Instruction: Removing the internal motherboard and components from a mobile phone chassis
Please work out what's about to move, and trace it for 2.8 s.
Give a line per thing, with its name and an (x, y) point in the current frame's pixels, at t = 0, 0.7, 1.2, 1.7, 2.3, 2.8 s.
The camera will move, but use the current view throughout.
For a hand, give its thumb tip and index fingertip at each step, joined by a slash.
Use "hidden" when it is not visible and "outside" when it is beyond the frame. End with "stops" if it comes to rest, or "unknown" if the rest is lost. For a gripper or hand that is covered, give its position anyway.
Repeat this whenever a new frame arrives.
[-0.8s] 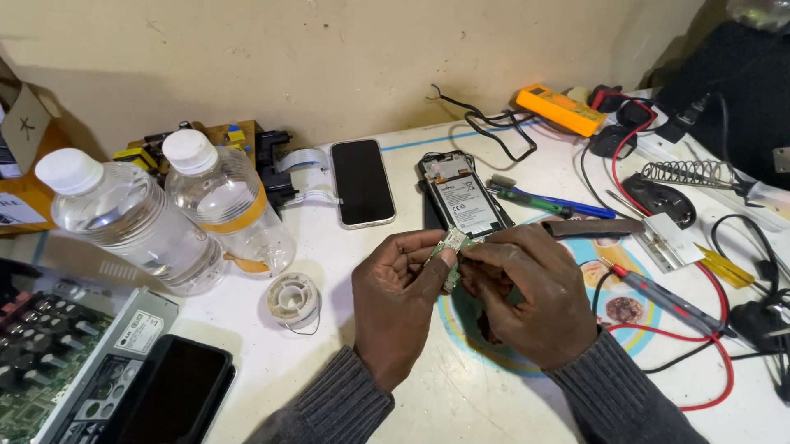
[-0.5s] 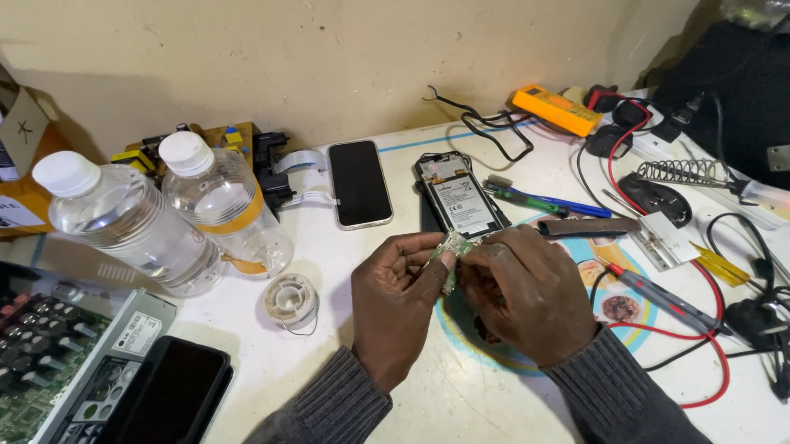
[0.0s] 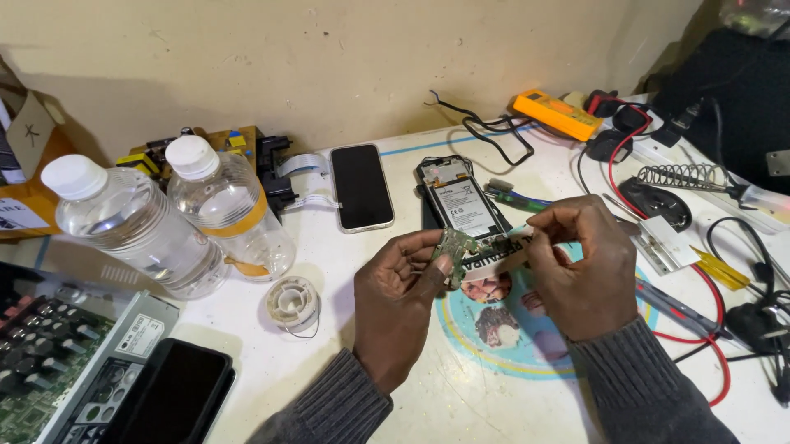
small green phone motherboard: (453, 253) (461, 249) (465, 251) (467, 254) (426, 244) (423, 240)
left hand: (447, 259)/(444, 233) (454, 261)/(433, 238) (464, 271)/(452, 237) (452, 266)/(456, 254) (430, 248)/(427, 240) (423, 251)/(425, 235)
right hand: (543, 230)/(541, 223) (483, 261)/(484, 254) (480, 261)/(483, 263) (478, 271)/(483, 246) (517, 249)/(497, 239) (503, 244)/(503, 206)

